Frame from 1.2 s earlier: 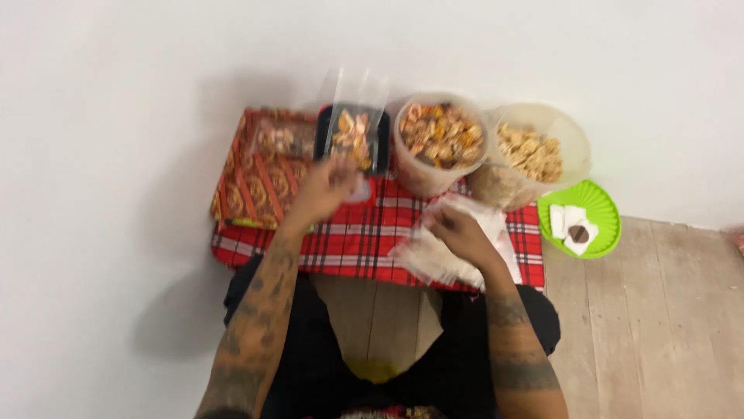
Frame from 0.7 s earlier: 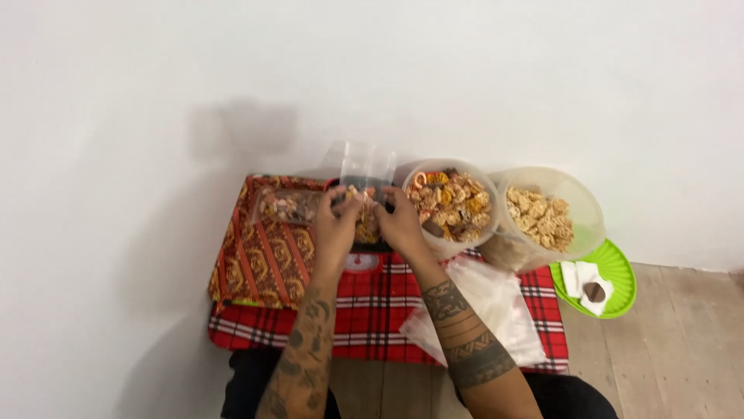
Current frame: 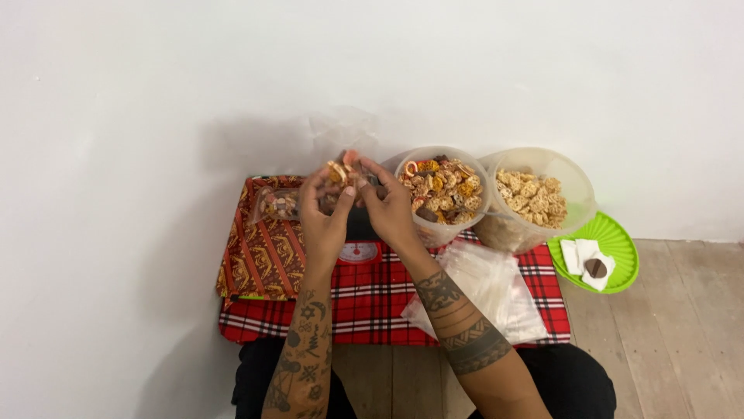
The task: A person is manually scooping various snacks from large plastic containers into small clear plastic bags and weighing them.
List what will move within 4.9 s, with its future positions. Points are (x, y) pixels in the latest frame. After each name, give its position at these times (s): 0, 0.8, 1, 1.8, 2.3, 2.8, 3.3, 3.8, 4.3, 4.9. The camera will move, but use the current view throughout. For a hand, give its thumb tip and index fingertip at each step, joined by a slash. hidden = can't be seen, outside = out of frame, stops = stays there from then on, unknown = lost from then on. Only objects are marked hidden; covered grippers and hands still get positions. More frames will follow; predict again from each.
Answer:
clear plastic bag of mixed snacks: (345, 172) (375, 239) (377, 238) (327, 220) (317, 215) (333, 222) (334, 221) (349, 213) (358, 211) (361, 216)
metal spoon: hidden hidden hidden hidden (463, 207) (465, 198) (447, 203) (439, 193) (449, 183) (430, 189)
left hand: (350, 187)/(327, 168) (400, 256)/(347, 185) (393, 248)/(354, 187) (332, 211)/(326, 173) (315, 201)/(318, 171) (333, 209)/(331, 176) (335, 209)/(322, 173) (360, 222)/(334, 175) (370, 225)/(343, 176) (372, 230)/(347, 180)
right hand: (361, 182)/(361, 154) (394, 254)/(378, 239) (404, 258)/(392, 246) (486, 200)/(491, 185) (469, 215)/(471, 203) (480, 195)/(479, 194) (458, 199)/(458, 200) (459, 188)/(454, 187) (476, 177)/(470, 174) (439, 182)/(438, 182)

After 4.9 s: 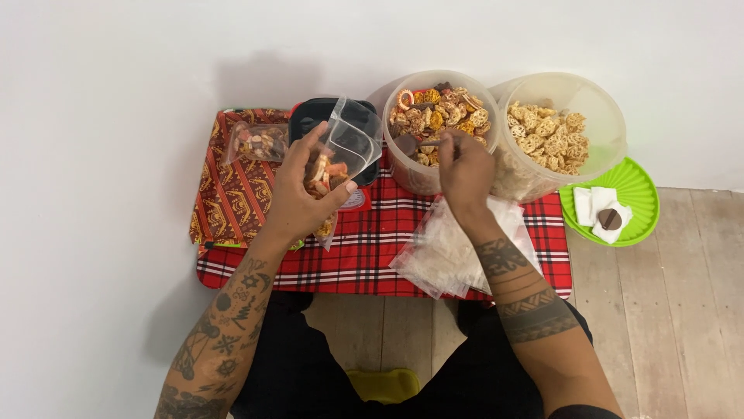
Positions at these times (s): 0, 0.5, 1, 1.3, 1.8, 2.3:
clear plastic bag of mixed snacks: (337, 169) (339, 170) (342, 176) (355, 199) (367, 209) (369, 211)
metal spoon: (430, 143) (429, 134) (459, 134) (487, 156) (424, 179) (422, 181)
left hand: (353, 187)/(326, 126) (357, 191)/(331, 129) (360, 201)/(337, 137) (369, 220)/(356, 161) (375, 234)/(371, 168) (385, 233)/(368, 164)
right hand: (441, 135)/(440, 135) (438, 130)/(439, 135) (496, 125)/(493, 137) (541, 144)/(526, 143) (452, 171)/(442, 166) (461, 166)/(444, 166)

